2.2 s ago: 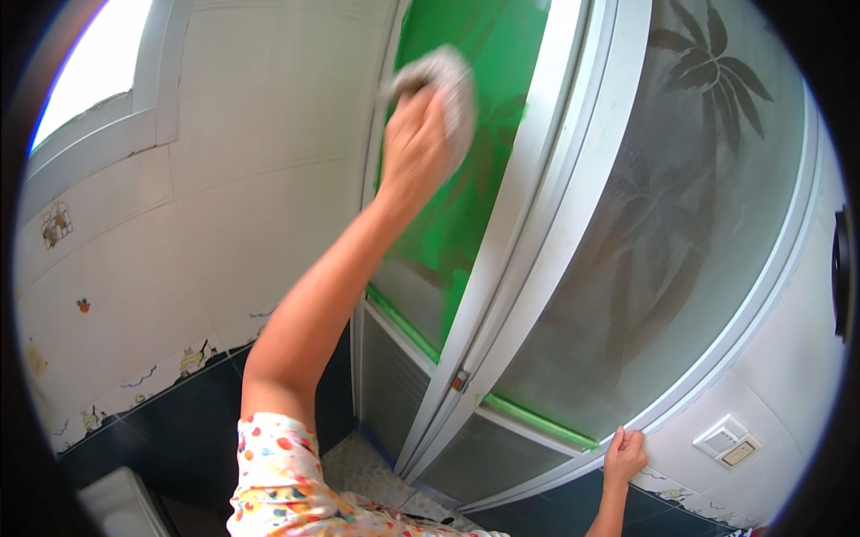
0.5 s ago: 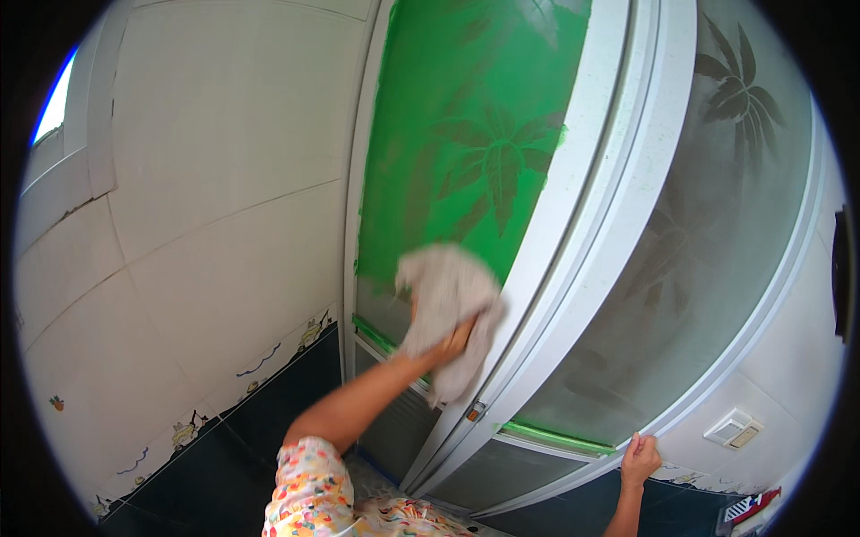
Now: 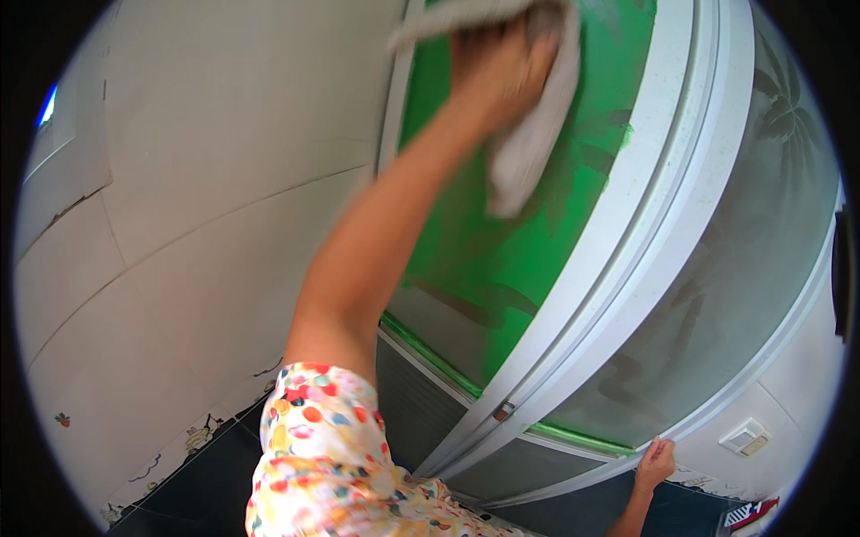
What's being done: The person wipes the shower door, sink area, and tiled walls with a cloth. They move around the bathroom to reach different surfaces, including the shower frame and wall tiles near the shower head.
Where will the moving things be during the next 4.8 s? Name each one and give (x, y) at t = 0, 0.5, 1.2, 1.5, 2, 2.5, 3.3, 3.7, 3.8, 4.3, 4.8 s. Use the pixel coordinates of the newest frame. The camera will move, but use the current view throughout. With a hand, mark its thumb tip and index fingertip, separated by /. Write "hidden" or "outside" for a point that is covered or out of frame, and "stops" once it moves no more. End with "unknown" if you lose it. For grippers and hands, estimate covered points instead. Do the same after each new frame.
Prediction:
beige cleaning cloth: (535, 87) (442, 193) (393, 239) (370, 324) (444, 391) (369, 334) (433, 382) (394, 357) (383, 360) (381, 448) (443, 398)
left hand: (554, 54)/(525, 20) (467, 192)/(470, 192) (416, 245)/(414, 232) (379, 330)/(382, 327) (460, 404)/(459, 393) (386, 333)/(389, 328) (468, 409)/(460, 388) (432, 384)/(419, 359) (417, 385)/(401, 362) (389, 441)/(389, 439) (468, 431)/(465, 411)
right hand: (659, 440)/(658, 450) (663, 442)/(662, 453) (664, 441)/(665, 449) (665, 437)/(666, 445) (665, 435)/(666, 443) (664, 434)/(666, 441) (524, 527)/(524, 525) (485, 535)/(487, 533) (481, 530)/(483, 527) outside/(486, 530) outside

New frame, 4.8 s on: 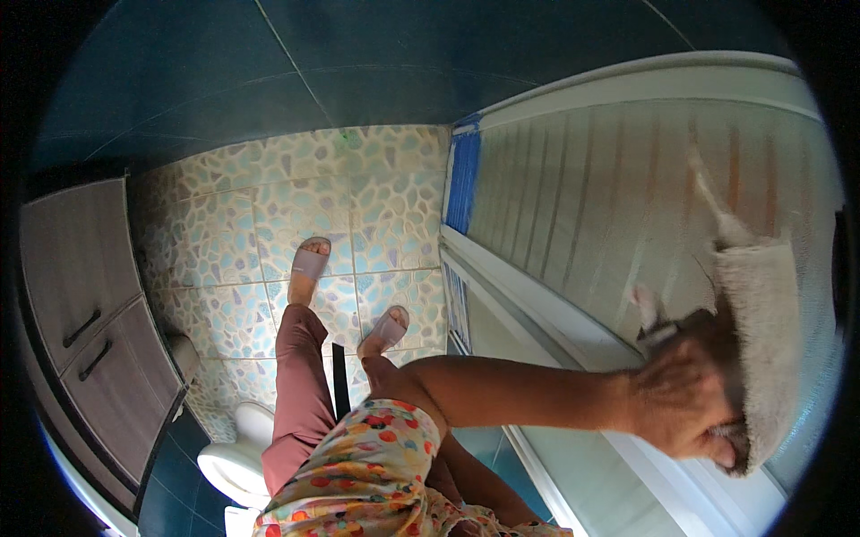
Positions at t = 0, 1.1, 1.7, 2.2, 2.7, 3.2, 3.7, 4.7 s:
beige cleaning cloth: (755, 329) (652, 128) (630, 131) (629, 67) (472, 144) (645, 296) (531, 242) (472, 237)
left hand: (717, 448)/(738, 392) (657, 240)/(669, 209) (659, 227)/(654, 208) (648, 149)/(652, 101) (477, 149)/(474, 149) (630, 323)/(645, 293) (546, 306)/(552, 280) (485, 264)/(480, 245)
right hand: (408, 405)/(422, 399) (410, 401)/(425, 395) (417, 395)/(430, 390) (419, 394)/(434, 389) (424, 392)/(438, 384) (416, 395)/(430, 389) (414, 404)/(428, 398) (419, 403)/(432, 396)

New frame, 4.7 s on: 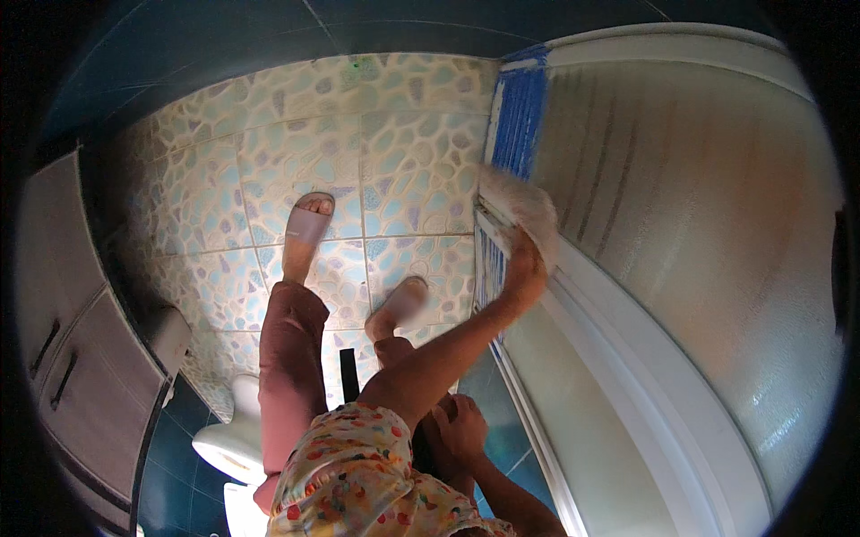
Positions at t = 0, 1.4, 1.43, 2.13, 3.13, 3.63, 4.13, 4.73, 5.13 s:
beige cleaning cloth: (524, 208) (483, 73) (489, 73) (482, 173) (614, 372) (437, 271) (470, 194) (560, 279) outside
left hand: (538, 247)/(532, 220) (478, 67)/(488, 71) (482, 68)/(489, 72) (479, 183)/(479, 171) (600, 319)/(653, 316) (446, 237)/(456, 237) (471, 198)/(469, 196) (567, 289)/(561, 288) unknown
right hand: (436, 410)/(452, 400) (458, 385)/(477, 374) (458, 385)/(477, 374) (446, 401)/(462, 388) (417, 411)/(433, 404) (407, 422)/(423, 414) (438, 419)/(452, 410) (417, 416)/(432, 406) (405, 416)/(418, 408)

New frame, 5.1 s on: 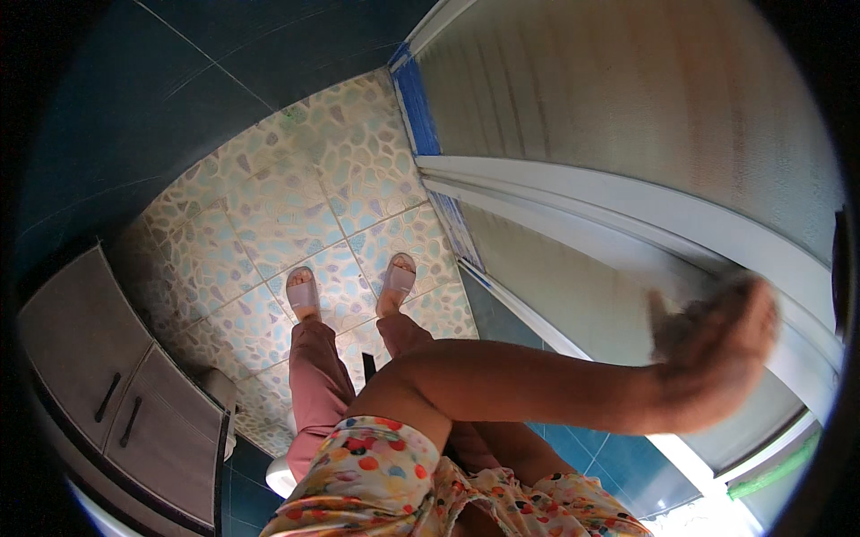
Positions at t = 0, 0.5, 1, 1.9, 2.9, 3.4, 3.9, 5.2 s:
beige cleaning cloth: (705, 306) (485, 196) (416, 178) (684, 283) hidden hidden hidden (697, 531)
left hand: (745, 336)/(749, 308) (482, 206)/(484, 195) (413, 182)/(415, 180) (706, 258)/(684, 255) unknown
right hand: (426, 353)/(435, 345) (431, 358)/(440, 350) (456, 343)/(464, 335) (433, 374)/(438, 362) (475, 420)/(472, 398) (469, 407)/(469, 391) (477, 416)/(479, 406) (531, 421)/(521, 406)

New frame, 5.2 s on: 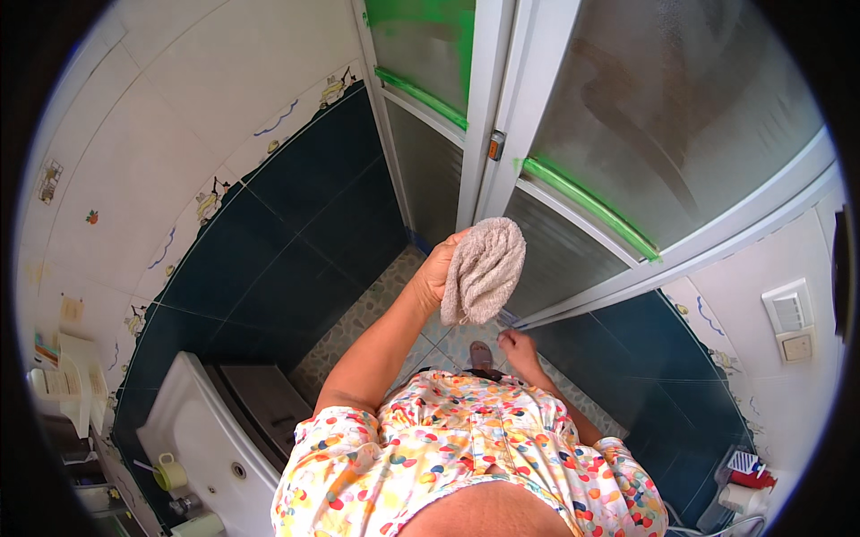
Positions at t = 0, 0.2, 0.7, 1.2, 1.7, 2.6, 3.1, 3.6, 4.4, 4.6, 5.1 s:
beige cleaning cloth: (484, 271) (490, 280) (506, 317) (523, 348) (484, 241) (525, 239) (530, 239) (532, 249) (559, 252) (606, 274) (587, 254)
left hand: (478, 237)/(496, 229) (488, 250)/(508, 243) (484, 310)/(492, 311) (517, 339)/(524, 334) (466, 226)/(469, 213) (506, 218)/(507, 215) (523, 240)/(507, 228) (524, 248)/(515, 243) (561, 263)/(554, 244) (602, 286)/(609, 268) (584, 268)/(582, 247)
right hand: (502, 336)/(500, 336) (527, 303)/(512, 299) (537, 319)/(539, 314) (542, 346)/(543, 343) (638, 313)/(633, 309) (705, 259)/(704, 247) (711, 245)/(713, 232) (713, 239)/(716, 226) (711, 238)/(712, 225) (709, 237)/(710, 223) (702, 240)/(705, 227)

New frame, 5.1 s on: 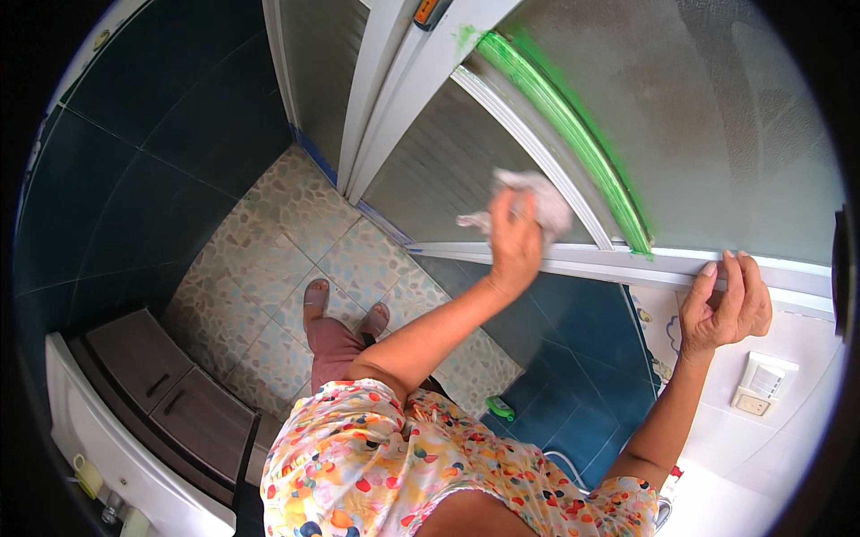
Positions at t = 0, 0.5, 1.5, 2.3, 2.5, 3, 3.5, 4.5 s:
beige cleaning cloth: (532, 204) (465, 241) (555, 250) (458, 272) (456, 264) (480, 243) (419, 239) (467, 218)
left hand: (524, 221)/(527, 194) (456, 253)/(471, 235) (562, 268)/(567, 246) (454, 275)/(458, 263) (454, 271)/(454, 256) (489, 253)/(487, 242) (426, 242)/(425, 244) (478, 228)/(463, 217)
right hand: (718, 263)/(730, 251) (723, 260)/(733, 248) (734, 255)/(745, 248) (642, 317)/(673, 302) (482, 349)/(482, 328) (451, 356)/(456, 335) (457, 345)/(464, 326) unknown

